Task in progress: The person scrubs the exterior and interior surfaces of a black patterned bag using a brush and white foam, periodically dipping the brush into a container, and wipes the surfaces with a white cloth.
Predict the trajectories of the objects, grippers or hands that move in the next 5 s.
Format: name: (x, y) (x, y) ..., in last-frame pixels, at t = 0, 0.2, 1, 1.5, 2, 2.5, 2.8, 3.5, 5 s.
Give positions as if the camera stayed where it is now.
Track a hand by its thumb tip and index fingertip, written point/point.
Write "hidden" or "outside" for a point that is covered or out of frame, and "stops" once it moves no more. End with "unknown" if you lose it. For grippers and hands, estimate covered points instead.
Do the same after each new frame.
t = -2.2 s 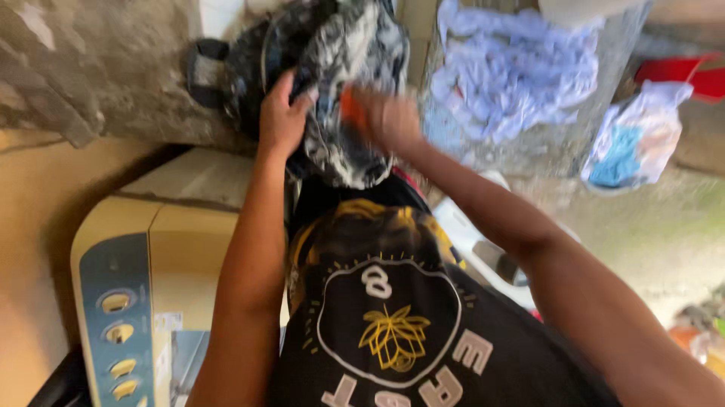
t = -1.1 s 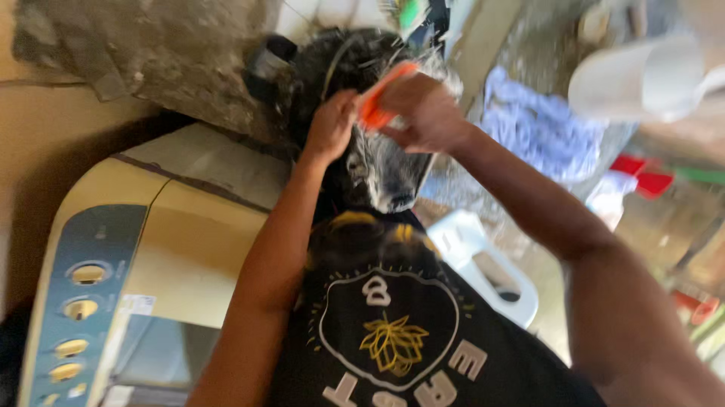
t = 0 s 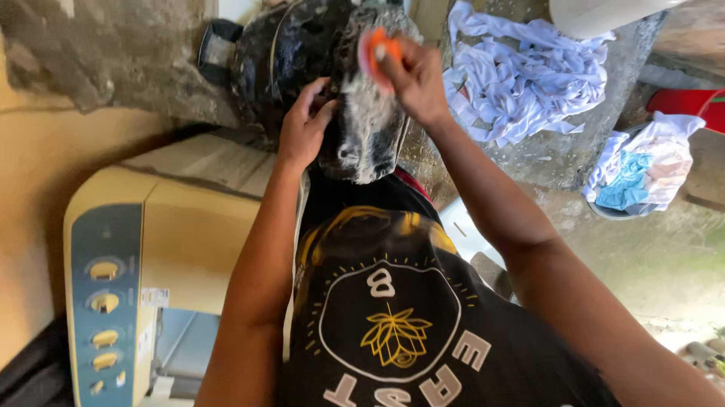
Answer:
black patterned backpack: (323, 79) (324, 77) (326, 91) (326, 91) (326, 91) (325, 88) (323, 83) (322, 84) (305, 79)
orange scrub brush: (379, 57) (324, 104) (359, 28) (342, 92) (327, 140) (361, 95) (372, 99) (344, 147) (410, 31)
left hand: (329, 102)/(325, 82) (322, 104)/(317, 82) (306, 101)/(305, 87) (306, 101)/(305, 85) (302, 102)/(301, 89) (300, 97)/(300, 84) (325, 100)/(298, 84) (308, 87)/(298, 81) (310, 108)/(287, 104)
right hand: (373, 56)/(367, 61) (334, 96)/(333, 90) (348, 46)/(366, 45) (336, 87)/(346, 77) (326, 146)/(319, 134) (355, 110)/(367, 95) (366, 107)/(372, 94) (345, 165)/(345, 143) (406, 34)/(421, 37)

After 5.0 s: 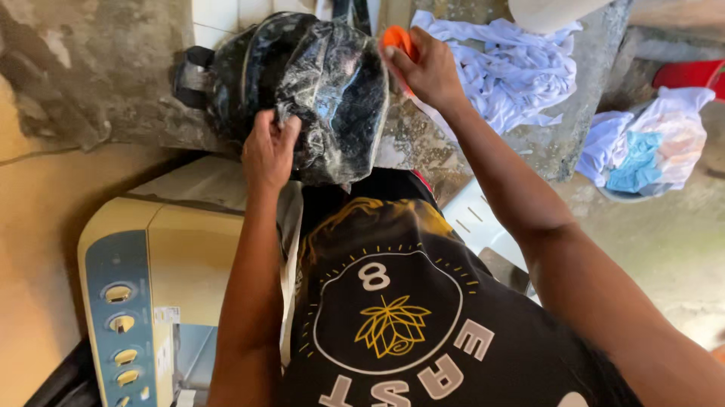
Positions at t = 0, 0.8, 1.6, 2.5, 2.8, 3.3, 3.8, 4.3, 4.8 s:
black patterned backpack: (298, 96) (311, 121) (325, 120) (367, 139) (353, 110) (381, 75) (369, 74) (344, 66) (336, 86)
orange scrub brush: (398, 47) (375, 121) (392, 66) (515, 27) (415, 35) (371, 74) outside outside (390, 13)
left hand: (302, 123)/(281, 119) (229, 129)/(229, 133) (277, 151)/(260, 141) (299, 150)/(287, 138) (302, 148)/(288, 142) (355, 186)/(341, 178) (340, 170)/(316, 171) (329, 170)/(320, 149) (314, 160)/(307, 146)
right hand: (394, 50)/(409, 52) (359, 152)/(378, 111) (369, 114)/(393, 86) (467, 21)/(494, 6) (379, 50)/(408, 20) (378, 92)/(389, 57) outside outside (369, 46)/(375, 22)

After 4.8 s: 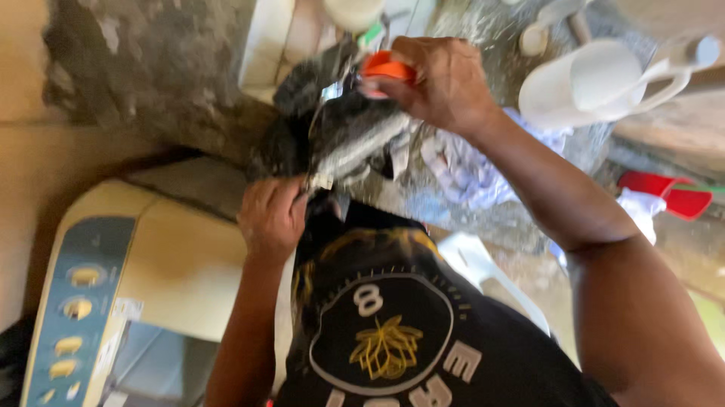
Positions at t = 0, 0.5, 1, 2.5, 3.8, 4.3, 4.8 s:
black patterned backpack: (334, 124) (325, 120) (327, 130) (360, 127) (347, 130) (367, 72) (316, 96)
orange scrub brush: (387, 71) (326, 166) (380, 138) (435, 80) (451, 105) (362, 168) (418, 102)
left hand: (307, 187)/(302, 174) (321, 196)/(320, 186) (315, 199)/(315, 186) (333, 126)/(333, 103) (302, 150)/(299, 129) (236, 171)/(273, 177) (270, 184)/(279, 209)
right hand: (368, 95)/(375, 76) (323, 165)/(330, 150) (362, 154)/(362, 138) (416, 107)/(422, 83) (421, 158)/(433, 111) (363, 214)/(363, 203) (411, 137)/(419, 121)

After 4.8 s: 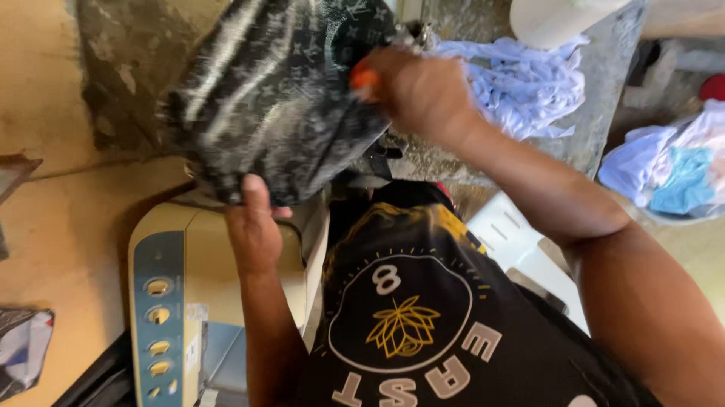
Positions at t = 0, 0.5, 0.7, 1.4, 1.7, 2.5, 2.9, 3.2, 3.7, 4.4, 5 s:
black patterned backpack: (283, 96) (307, 100) (312, 108) (322, 113) (314, 123) (327, 58) (288, 53) (294, 58) (264, 31) (332, 100) (328, 92)
orange scrub brush: (366, 78) (350, 117) (383, 104) outside outside (216, 47) (283, 103) outside outside (374, 84) (364, 137)
left hand: (254, 180)/(273, 204) (272, 178)/(297, 182) (273, 179)/(298, 180) (285, 202)/(284, 206) (266, 195)/(273, 208) (265, 121)/(270, 155) (241, 123)/(255, 140) (233, 126)/(231, 118) (183, 137)/(182, 106) (289, 117)/(282, 113) (273, 129)/(277, 132)
right hand: (369, 113)/(372, 96) (350, 145)/(353, 120) (380, 130)/(370, 106) outside outside (225, 57)/(229, 44) (301, 114)/(290, 94) outside outside (372, 120)/(376, 98) (362, 146)/(360, 135)

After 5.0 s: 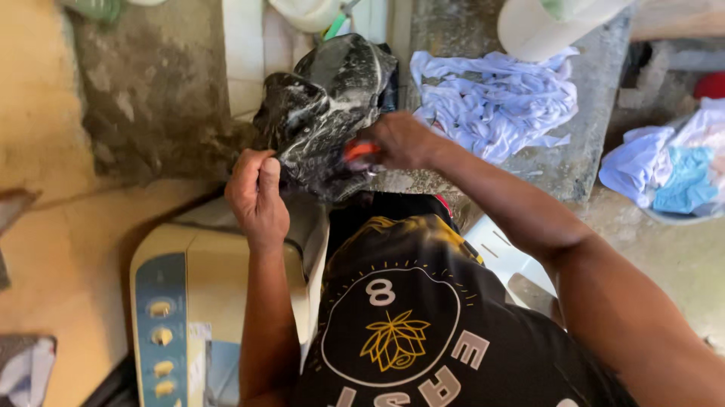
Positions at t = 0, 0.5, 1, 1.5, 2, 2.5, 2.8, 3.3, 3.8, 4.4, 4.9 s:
black patterned backpack: (326, 115) (320, 114) (314, 104) (309, 132) (310, 140) (311, 141) (313, 133) (325, 117) (331, 119) (331, 124) (336, 131)
orange scrub brush: (362, 153) (354, 144) (314, 138) (354, 72) (379, 27) (372, 45) (426, 68) (376, 103) (374, 119) (456, 86) (456, 86)
left hand: (274, 156)/(277, 156) (262, 160)/(269, 159) (262, 171)/(265, 169) (329, 209)/(324, 204) (363, 229)/(350, 216) (283, 201)/(293, 214) (265, 193)/(262, 203) (366, 171)/(303, 144) (351, 165)/(311, 146) (263, 151)/(247, 143) (263, 163)/(247, 154)
right hand: (360, 162)/(358, 150) (354, 156)/(356, 147) (326, 139)/(331, 127) (335, 89)/(343, 81) (355, 56)/(379, 19) (362, 63)/(378, 42) (409, 89)/(430, 64) (370, 128)/(384, 112) (370, 120)/(378, 110) (366, 73)/(370, 56) (268, 120)/(274, 107)

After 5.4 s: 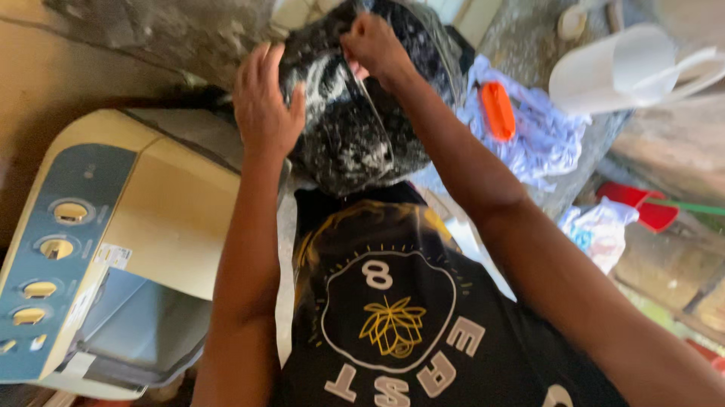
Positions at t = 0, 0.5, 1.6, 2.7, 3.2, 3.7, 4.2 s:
black patterned backpack: (362, 96) (377, 98) (378, 93) (375, 96) (375, 102) (367, 106) (373, 95)
left hand: (300, 84)/(284, 57) (314, 45)/(311, 43) (370, 110)/(367, 98) (368, 123)/(364, 120) (355, 121)/(371, 111) (361, 111)/(369, 106) (382, 111)/(366, 101)
right hand: (347, 35)/(352, 42) (380, 79)/(376, 77) (393, 117)/(393, 112) (376, 174)/(380, 160) (374, 141)/(380, 124) (376, 138)/(374, 128) (387, 111)/(393, 107)

